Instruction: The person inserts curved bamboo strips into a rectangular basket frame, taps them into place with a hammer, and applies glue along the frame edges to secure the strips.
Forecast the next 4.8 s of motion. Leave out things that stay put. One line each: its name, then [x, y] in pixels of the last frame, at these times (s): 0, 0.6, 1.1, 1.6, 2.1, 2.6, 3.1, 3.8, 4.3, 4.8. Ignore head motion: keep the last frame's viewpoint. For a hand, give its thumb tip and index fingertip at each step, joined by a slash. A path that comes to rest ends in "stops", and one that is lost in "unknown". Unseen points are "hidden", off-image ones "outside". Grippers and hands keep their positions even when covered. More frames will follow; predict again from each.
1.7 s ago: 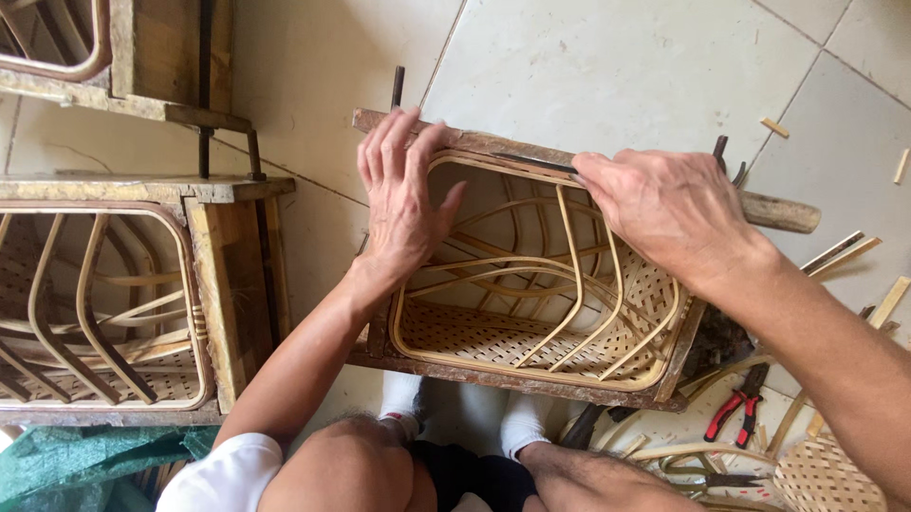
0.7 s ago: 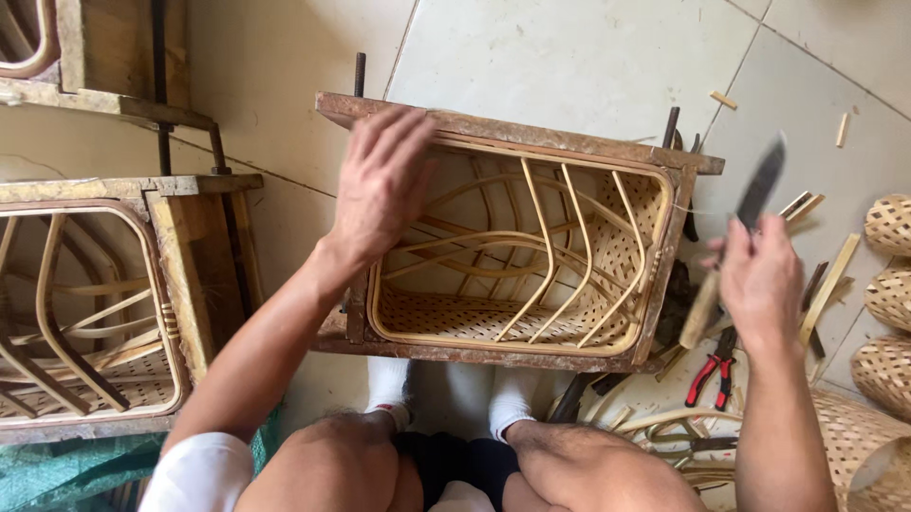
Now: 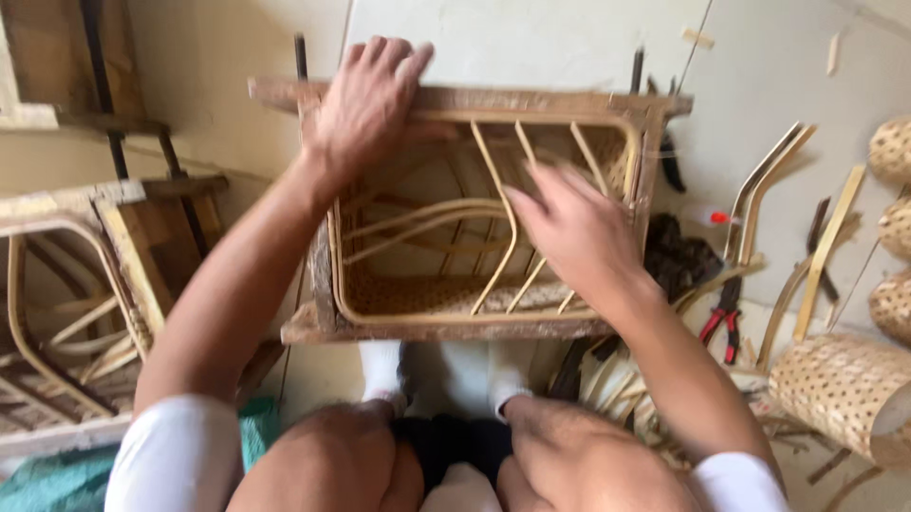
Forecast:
rectangular wooden mold with woven basket frame: [481, 213] [470, 200] [465, 207] [451, 202] [479, 213] [458, 218] [457, 214] [454, 209] [461, 219] [469, 225]
knife with wooden handle: [673, 260] [626, 325] [662, 308] [695, 292] [726, 278] [610, 138] [619, 130] [621, 74] [584, 23] [695, 398]
curved bamboo strip: [598, 178] [622, 221] [687, 289] stops
left hand: [448, 130]/[421, 57] [425, 123]/[413, 62] [426, 130]/[416, 101] [422, 121]/[406, 97] [419, 130]/[405, 99] [420, 137]/[398, 102] [423, 137]/[401, 99] [418, 136]/[397, 97] [382, 154]/[329, 71] [352, 144]/[311, 80]
right hand: [527, 200]/[541, 172] [596, 235]/[612, 202] [678, 308]/[689, 299] [640, 303]/[649, 292] [707, 280]/[706, 268] [507, 126]/[509, 117] [511, 123]/[503, 99] [488, 105]/[489, 111] [496, 62]/[513, 58] [519, 180]/[518, 158]

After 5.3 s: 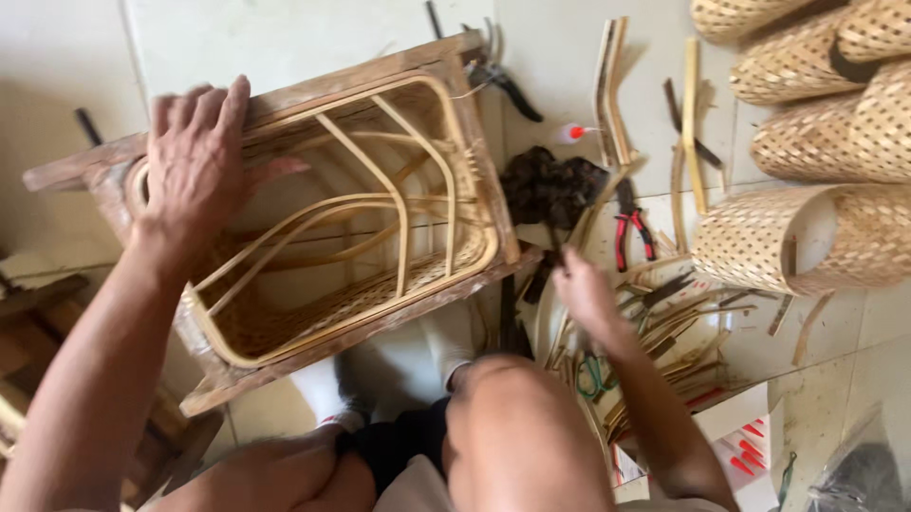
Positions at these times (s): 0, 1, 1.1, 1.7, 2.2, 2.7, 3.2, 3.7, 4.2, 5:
rectangular wooden mold with woven basket frame: [325, 216] [331, 205] [331, 205] [325, 214] [337, 214] [332, 208] [318, 218] [335, 197] [368, 195] [344, 197]
curved bamboo strip: [599, 92] hidden hidden [324, 212] [362, 203] [355, 187] stops
curved bamboo strip with dark back: [680, 125] [680, 125] [680, 125] [680, 125] [680, 125] [680, 125] [682, 138] [673, 150] [322, 218] [316, 229]
left hand: [297, 169]/[227, 93] [345, 338]/[323, 284] [355, 352]/[335, 299] [348, 359]/[333, 314] [287, 142]/[303, 103] [285, 278]/[282, 232] [300, 374]/[287, 328] [322, 344]/[309, 311] [316, 358]/[302, 330] [202, 154]/[235, 120]

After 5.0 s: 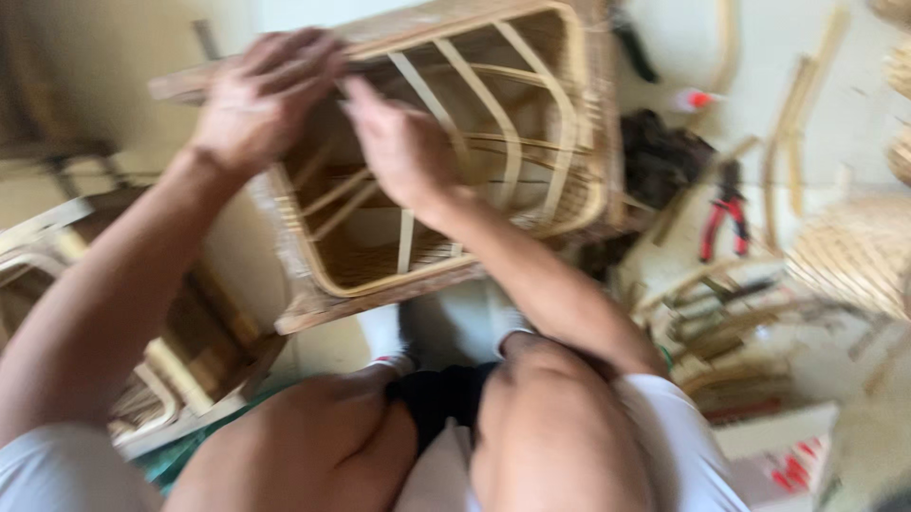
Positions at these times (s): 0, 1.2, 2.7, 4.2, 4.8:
dark metal hammer: [590, 298] [590, 298] hidden [686, 246] [471, 316]
curved bamboo strip with dark back: [406, 178] [404, 157] stops
curved bamboo strip: [726, 57] [775, 51] [386, 175] [365, 166] [365, 166]
left hand: [307, 83]/[346, 49] [369, 294]/[362, 253] [304, 77]/[333, 61] [373, 298]/[409, 267] [363, 307]/[398, 275]
right hand: [349, 110]/[346, 87] outside [349, 119]/[337, 79] [666, 270]/[666, 271] [506, 310]/[487, 271]

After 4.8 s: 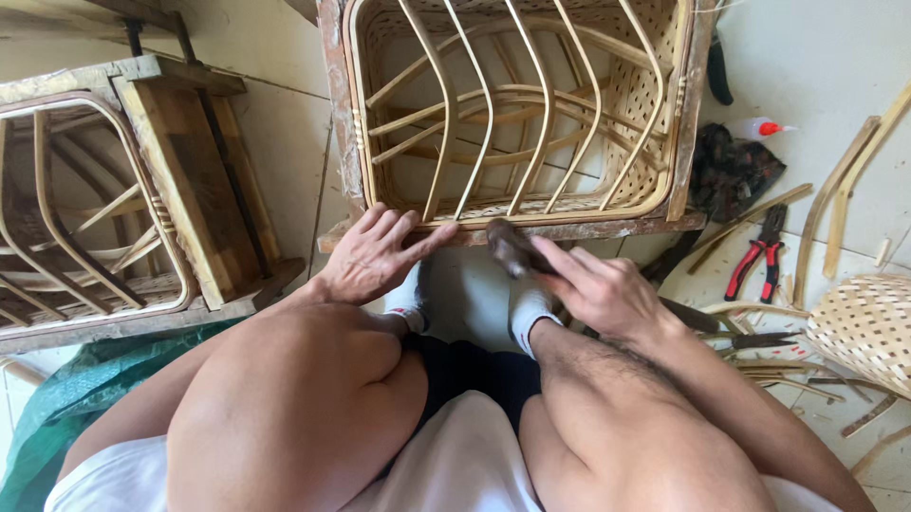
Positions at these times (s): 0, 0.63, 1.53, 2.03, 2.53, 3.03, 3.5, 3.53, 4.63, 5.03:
rectangular wooden mold with woven basket frame: [515, 100] [509, 103] [520, 102] [506, 105] [513, 97] [527, 95] [514, 99] [505, 99] [501, 90] [504, 14]
dark metal hammer: [548, 266] [623, 262] [388, 159] outside outside outside outside outside [743, 213] [754, 11]
left hand: [407, 250]/[455, 224] [406, 253]/[443, 221] [304, 169]/[322, 152] outside outside outside [408, 232]/[397, 188] [411, 240]/[400, 194] [372, 205]/[370, 179] [381, 126]/[351, 82]
right hand: [549, 284]/[544, 240] [619, 272]/[625, 243] [380, 178]/[367, 126] [662, 23]/[650, 3] outside [727, 4]/outside [662, 9]/outside [680, 5]/outside [725, 217]/[727, 207] [731, 33]/[732, 47]

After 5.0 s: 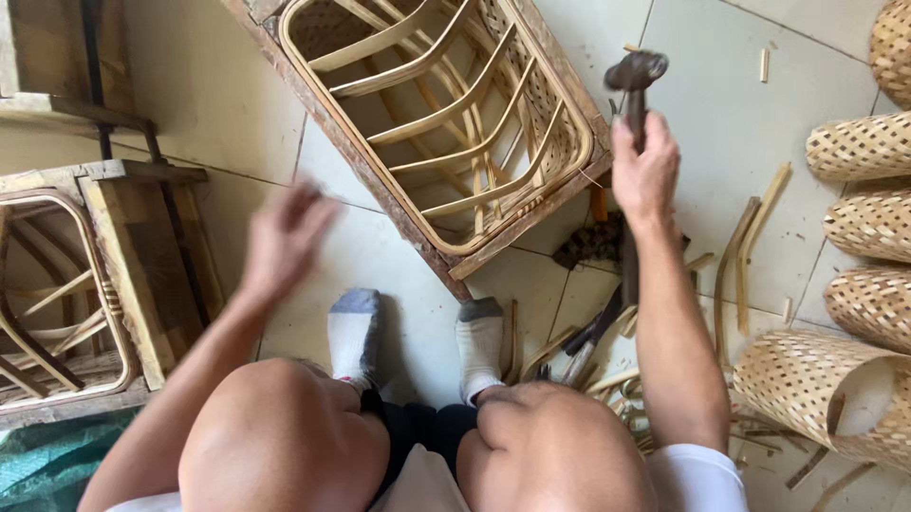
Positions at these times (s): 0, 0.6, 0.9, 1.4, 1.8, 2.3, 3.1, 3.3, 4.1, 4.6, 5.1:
rectangular wooden mold with woven basket frame: [434, 107] [434, 127] [421, 124] [416, 100] [398, 101] [393, 97] [404, 123] [376, 123] [392, 134] [394, 124] [389, 119]
dark metal hammer: [635, 107] [598, 243] [567, 227] outside outside outside outside [309, 34] [359, 302] [298, 56] [405, 126]
left hand: [331, 193]/[305, 155] [332, 181]/[317, 140] [326, 208]/[314, 177] [329, 215]/[318, 183] [335, 217]/[321, 184] [333, 219]/[317, 184] [334, 222]/[321, 191] [317, 229]/[310, 201] [278, 284]/[275, 258] [320, 266]/[305, 235] [347, 289]/[311, 247]
right hand: [620, 122]/[624, 132] [580, 252]/[575, 247] [562, 239]/[562, 224] outside outside outside outside [322, 47]/[311, 23] [372, 319]/[347, 275] [311, 65]/[304, 44] unknown

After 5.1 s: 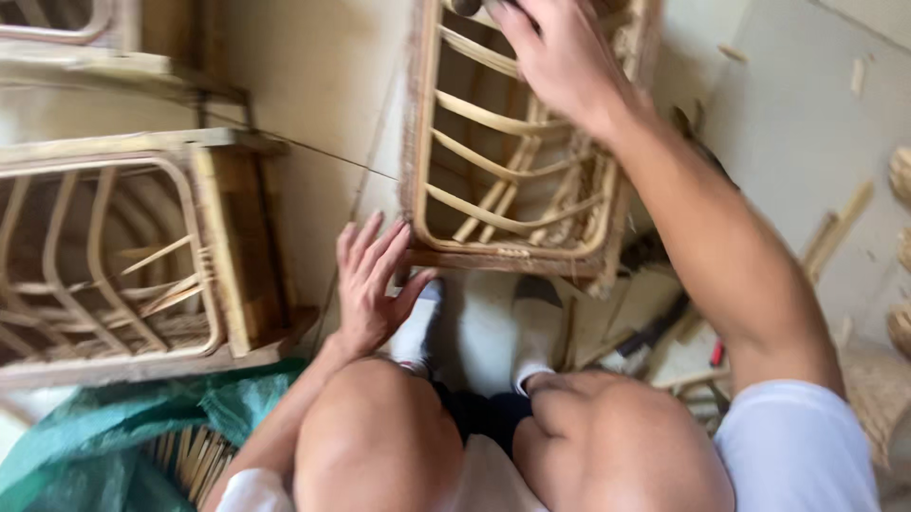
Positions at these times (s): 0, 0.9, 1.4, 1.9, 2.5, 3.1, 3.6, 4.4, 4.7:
rectangular wooden mold with woven basket frame: [520, 111] [557, 95] [545, 103] [520, 133] [509, 106] [507, 76] [500, 86] [492, 91] [493, 92]
dark metal hammer: [508, 116] [637, 220] [623, 223] [631, 303] [696, 221] outside outside outside outside
left hand: [432, 273]/[405, 230] [439, 257]/[484, 237] [442, 255]/[477, 233] [452, 276]/[447, 225] [449, 271]/[440, 227] [442, 271]/[438, 228] stops

